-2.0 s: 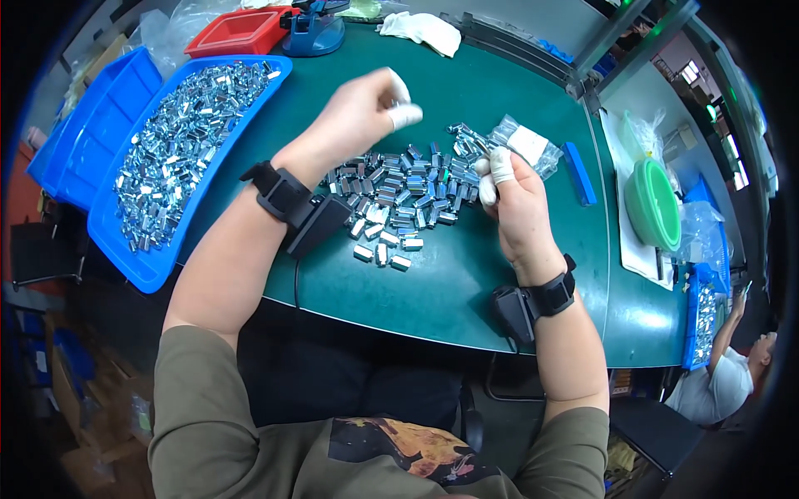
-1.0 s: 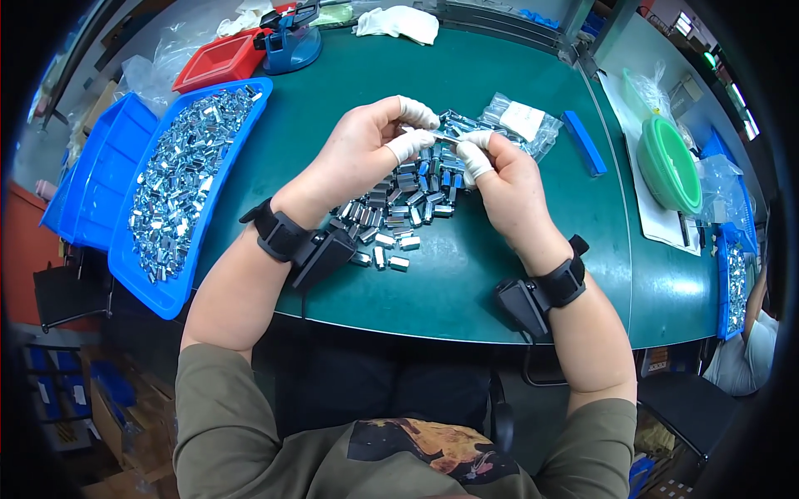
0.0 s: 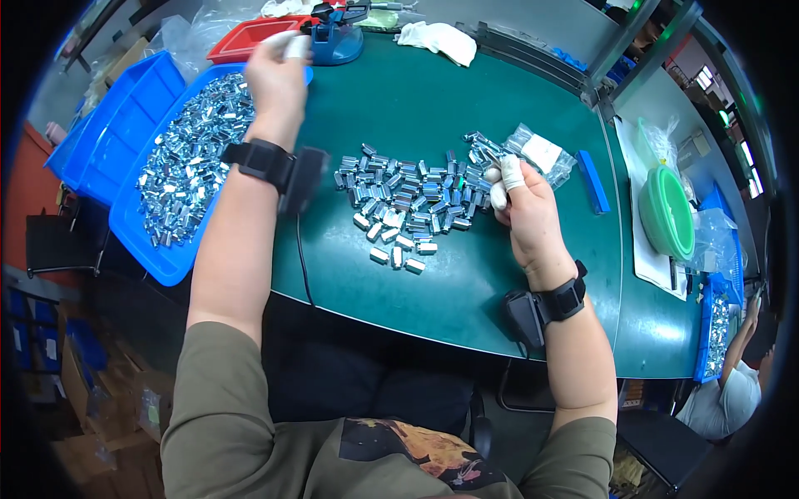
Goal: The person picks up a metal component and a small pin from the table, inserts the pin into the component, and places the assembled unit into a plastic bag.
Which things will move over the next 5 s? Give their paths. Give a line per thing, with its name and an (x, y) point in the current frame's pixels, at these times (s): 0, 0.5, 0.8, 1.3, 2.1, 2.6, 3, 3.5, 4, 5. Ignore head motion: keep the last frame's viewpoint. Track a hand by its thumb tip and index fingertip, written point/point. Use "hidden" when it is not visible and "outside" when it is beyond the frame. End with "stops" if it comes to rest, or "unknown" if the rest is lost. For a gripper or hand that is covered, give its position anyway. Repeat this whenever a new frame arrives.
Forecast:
small metal pin: (493, 158) (490, 157) (487, 156) (472, 158) (472, 151) (466, 156) (468, 153) (479, 166) (500, 154) (493, 153)
silver hexagonal metal component: hidden hidden hidden hidden hidden hidden (418, 131) (472, 161) hidden hidden
left hand: (325, 44)/(317, 33) (425, 140)/(439, 125) (423, 157)/(436, 133) (366, 140)/(374, 107) (179, 317)/(189, 292) (344, 160)/(354, 145) (412, 133)/(415, 128) (476, 170)/(482, 157) (457, 127)/(459, 123) (474, 147)/(479, 142)
right hand: (509, 159)/(490, 175) (499, 161)/(482, 177) (495, 161)/(477, 177) (487, 159)/(470, 174) (485, 154)/(470, 162) (475, 158)/(463, 172) (477, 162)/(472, 167) (488, 169)/(480, 182) (504, 165)/(491, 172) (504, 161)/(492, 162)

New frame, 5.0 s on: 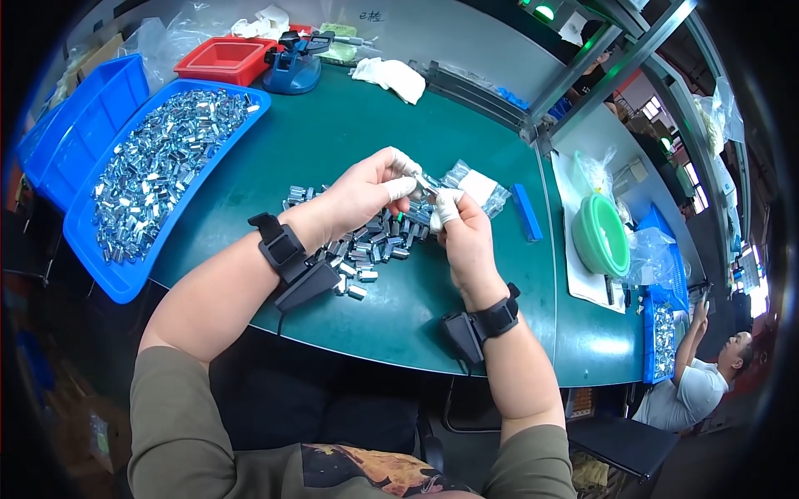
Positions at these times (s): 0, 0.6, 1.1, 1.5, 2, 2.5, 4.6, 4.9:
small metal pin: (431, 190) (418, 203) (428, 200) (435, 199) (425, 196) (425, 191) (404, 197) (417, 192)
silver hexagonal metal component: (419, 180) (410, 189) (427, 219) (395, 149) hidden hidden hidden hidden
left hand: (413, 184)/(418, 179) (410, 198)/(412, 189) (424, 228)/(428, 214) (398, 165)/(399, 152) (290, 100)/(280, 89) (389, 186)/(386, 178) (403, 175)/(405, 181) (402, 180)/(406, 180)
right hand: (440, 197)/(428, 197) (430, 206)/(416, 220) (434, 206)/(420, 215) (445, 199)/(430, 210) (437, 198)/(421, 211) (434, 200)/(419, 204) (414, 203)/(399, 206) (425, 200)/(411, 203)

